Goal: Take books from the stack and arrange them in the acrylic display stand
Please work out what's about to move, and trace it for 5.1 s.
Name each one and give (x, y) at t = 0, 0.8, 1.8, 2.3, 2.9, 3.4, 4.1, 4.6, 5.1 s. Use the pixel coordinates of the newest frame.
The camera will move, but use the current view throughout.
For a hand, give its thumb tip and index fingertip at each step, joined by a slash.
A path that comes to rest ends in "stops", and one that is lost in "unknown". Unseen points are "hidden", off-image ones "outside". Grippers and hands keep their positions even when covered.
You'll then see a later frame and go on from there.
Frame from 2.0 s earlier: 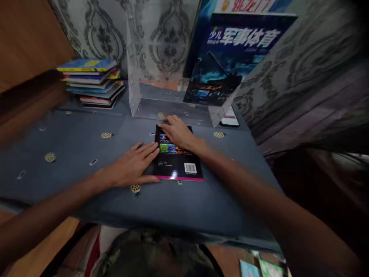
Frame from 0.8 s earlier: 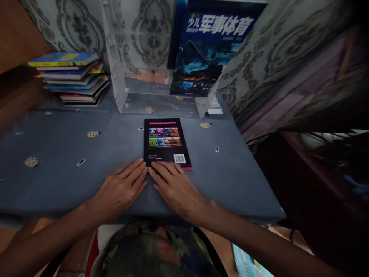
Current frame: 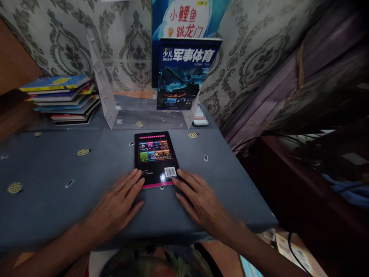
pink and black book with purple burst cover: (156, 157) (148, 205) (143, 165) (145, 167) (146, 168) (146, 168) (135, 171) stops
left hand: (142, 200)/(146, 181) (136, 229)/(150, 217) (152, 131)/(156, 130) (133, 146)/(136, 143) (127, 152)/(132, 144) (129, 151)/(132, 144) (161, 163)/(154, 155) (159, 160)/(155, 164) (159, 158)/(155, 162)
right hand: (178, 192)/(171, 181) (174, 227)/(168, 209) (154, 191)/(150, 201) (146, 195)/(134, 188) (128, 154)/(125, 142) (155, 149)/(149, 140) (168, 143)/(160, 138) (170, 140)/(162, 135) (171, 140)/(162, 136)

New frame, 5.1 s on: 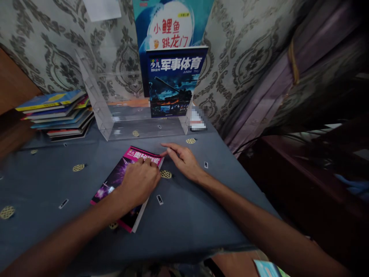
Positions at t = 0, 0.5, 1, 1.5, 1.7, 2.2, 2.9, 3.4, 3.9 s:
pink and black book with purple burst cover: (129, 185) (132, 184) (132, 175) (134, 170) stops
left hand: (155, 169)/(152, 173) (153, 203)/(156, 178) (148, 211)/(153, 179) (153, 203)/(154, 181) (154, 203)/(151, 187) (153, 200)/(148, 196) (151, 196)/(149, 195) (147, 203)/(153, 195) (154, 220)/(157, 195)
right hand: (166, 149)/(158, 145) (160, 159)/(157, 156) (158, 160)/(149, 155) (157, 168)/(147, 164) (158, 182)/(146, 177) (162, 194)/(148, 192) (163, 194)/(150, 191) (159, 213)/(150, 206) (161, 213)/(148, 206)

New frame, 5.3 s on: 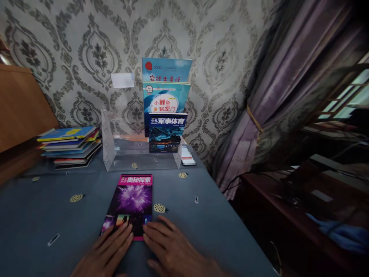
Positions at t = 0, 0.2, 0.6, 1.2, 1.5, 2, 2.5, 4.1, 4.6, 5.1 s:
pink and black book with purple burst cover: (131, 203) (131, 203) (131, 203) (131, 203) (131, 203) (131, 203) (130, 202) (168, 122) (167, 134) (166, 132)
left hand: (124, 262)/(137, 238) (124, 263)/(135, 237) (125, 264)/(135, 236) (126, 233)/(134, 206) (134, 189)/(137, 178) (130, 182)/(133, 175) unknown
right hand: (145, 265)/(137, 238) (132, 269)/(130, 232) (127, 226)/(131, 200) (135, 190)/(138, 176) (135, 189)/(138, 176) (127, 209)/(135, 188) (129, 208)/(136, 186) (179, 125)/(178, 124) (179, 134)/(179, 133) (181, 134)/(177, 129)

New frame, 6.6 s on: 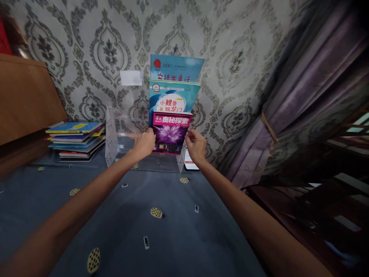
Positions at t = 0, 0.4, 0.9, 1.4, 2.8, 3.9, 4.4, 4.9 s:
blue book with yellow patch: (75, 128) (75, 128) (75, 128) (75, 128) (75, 128) (71, 129) (71, 188) (75, 199)
left hand: (154, 136)/(151, 135) (153, 135)/(151, 134) (153, 134)/(151, 133) (152, 135)/(151, 134) (147, 143)/(148, 141) (81, 133)/(84, 133) (29, 211)/(55, 191) (58, 208)/(64, 190)
right hand: (186, 137)/(184, 131) (187, 136)/(184, 130) (187, 133)/(183, 129) (185, 134)/(184, 131) (182, 141)/(183, 139) (175, 183)/(174, 181) (174, 185)/(173, 183) (172, 187)/(168, 185)

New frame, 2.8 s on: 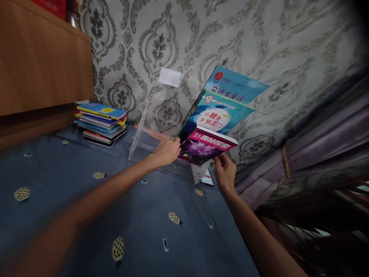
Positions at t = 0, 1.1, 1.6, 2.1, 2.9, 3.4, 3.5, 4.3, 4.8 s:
blue book with yellow patch: (102, 110) (102, 110) (96, 171) (96, 182) (176, 214) stops
left hand: (178, 148)/(177, 145) (112, 118)/(112, 118) (59, 185)/(83, 171) (82, 188)/(86, 170) (165, 216)/(161, 193) (160, 195)/(163, 186) (158, 194)/(164, 186) (163, 195)/(163, 184) (164, 195)/(167, 184)
right hand: (213, 156)/(211, 152) (196, 194)/(192, 190) (194, 195)/(190, 192) (193, 197)/(187, 193) (189, 202)/(182, 193) (164, 195)/(159, 182) (157, 192)/(154, 177) (179, 195)/(178, 182) (191, 187)/(183, 180)

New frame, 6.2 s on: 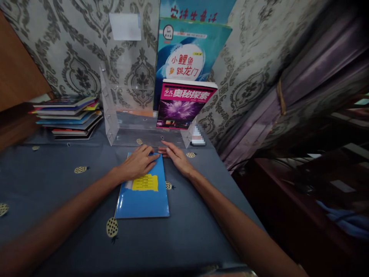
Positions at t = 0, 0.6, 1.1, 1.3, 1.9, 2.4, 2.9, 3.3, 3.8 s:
left hand: (155, 162)/(159, 157) (158, 164)/(164, 161) (158, 167)/(163, 164) (158, 167)/(162, 164) (159, 172)/(165, 169) (159, 172)/(163, 171) (157, 184)/(167, 182) (159, 186)/(167, 184) (161, 198)/(168, 196)
right hand: (164, 147)/(158, 141) (164, 150)/(157, 144) (163, 156)/(155, 153) (163, 157)/(155, 156) (163, 158)/(155, 158) (167, 165)/(158, 163) (167, 167)/(157, 163) (166, 170)/(156, 166) (166, 170)/(158, 167)

